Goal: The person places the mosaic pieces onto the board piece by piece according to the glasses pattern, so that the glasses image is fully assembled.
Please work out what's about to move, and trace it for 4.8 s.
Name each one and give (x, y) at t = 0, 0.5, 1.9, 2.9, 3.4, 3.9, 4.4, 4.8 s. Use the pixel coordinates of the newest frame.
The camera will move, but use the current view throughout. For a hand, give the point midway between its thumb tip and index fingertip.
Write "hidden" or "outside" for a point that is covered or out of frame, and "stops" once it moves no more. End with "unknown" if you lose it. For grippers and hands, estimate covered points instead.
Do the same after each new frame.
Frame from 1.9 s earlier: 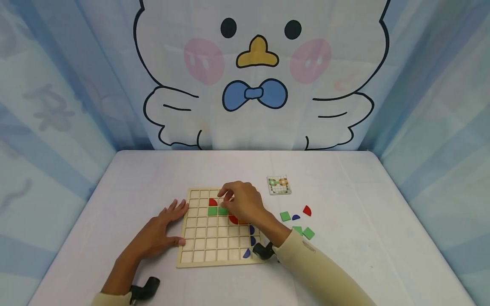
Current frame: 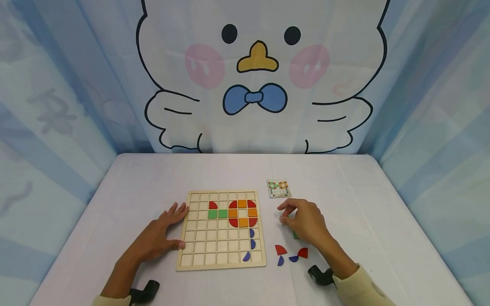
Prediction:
green square tile: hidden (285, 219) (259, 211) (226, 203) (210, 201) (205, 201) (204, 203) (203, 205)
right hand: (280, 214) (286, 217) (261, 210) (229, 201) (214, 199) (209, 198) stops

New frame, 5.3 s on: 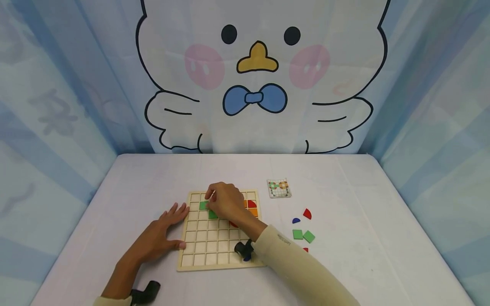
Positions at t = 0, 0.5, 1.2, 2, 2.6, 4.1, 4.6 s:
red quarter-circle tile: (280, 250) (280, 250) (280, 250) (280, 250) (278, 249) (262, 236) (251, 232)
right hand: (209, 202) (219, 204) (252, 204) (270, 226) (275, 244) (262, 234) (253, 231)

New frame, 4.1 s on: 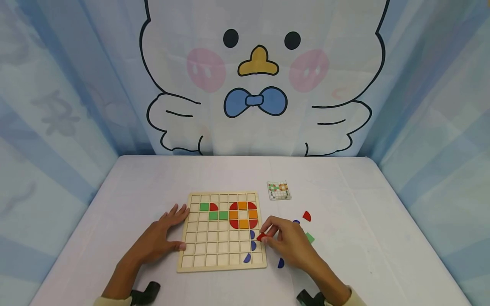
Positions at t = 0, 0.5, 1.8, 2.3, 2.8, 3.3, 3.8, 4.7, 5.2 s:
red quarter-circle tile: (262, 237) (252, 232) (212, 219) (203, 210) (197, 203) (196, 204) stops
right hand: (262, 235) (253, 232) (213, 218) (207, 208) (202, 201) (199, 201) (198, 205) (205, 205) (218, 211)

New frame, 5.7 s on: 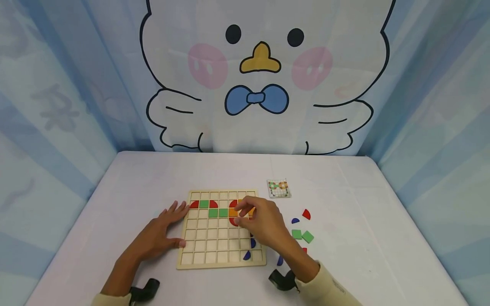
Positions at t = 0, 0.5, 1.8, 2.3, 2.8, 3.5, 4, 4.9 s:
green square tile: (296, 234) hidden (295, 232) (297, 232) (279, 231) (253, 226) (231, 223) (200, 214)
right hand: (237, 214) (264, 219) (292, 230) (293, 234) (282, 228) (256, 223) (235, 220) (205, 211)

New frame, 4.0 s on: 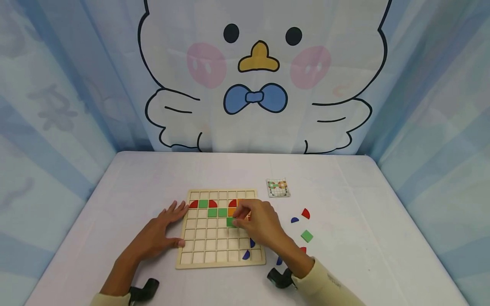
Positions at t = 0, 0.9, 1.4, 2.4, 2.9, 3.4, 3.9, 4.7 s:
green square tile: (230, 222) (199, 213) (192, 212) stops
right hand: (235, 220) (204, 211) (196, 209) (201, 211) (214, 213) (233, 213) (253, 221) (290, 235)

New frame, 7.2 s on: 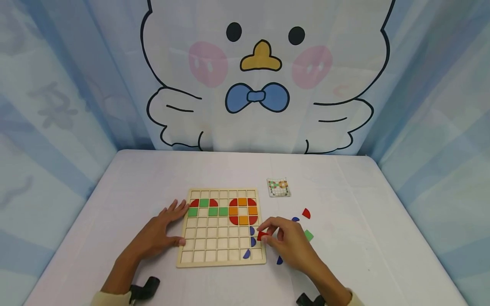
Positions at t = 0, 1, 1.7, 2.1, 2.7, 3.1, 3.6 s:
red quarter-circle tile: (263, 235) (220, 229) (202, 221) (192, 219) stops
right hand: (262, 233) (222, 227) (205, 220) (196, 218) stops

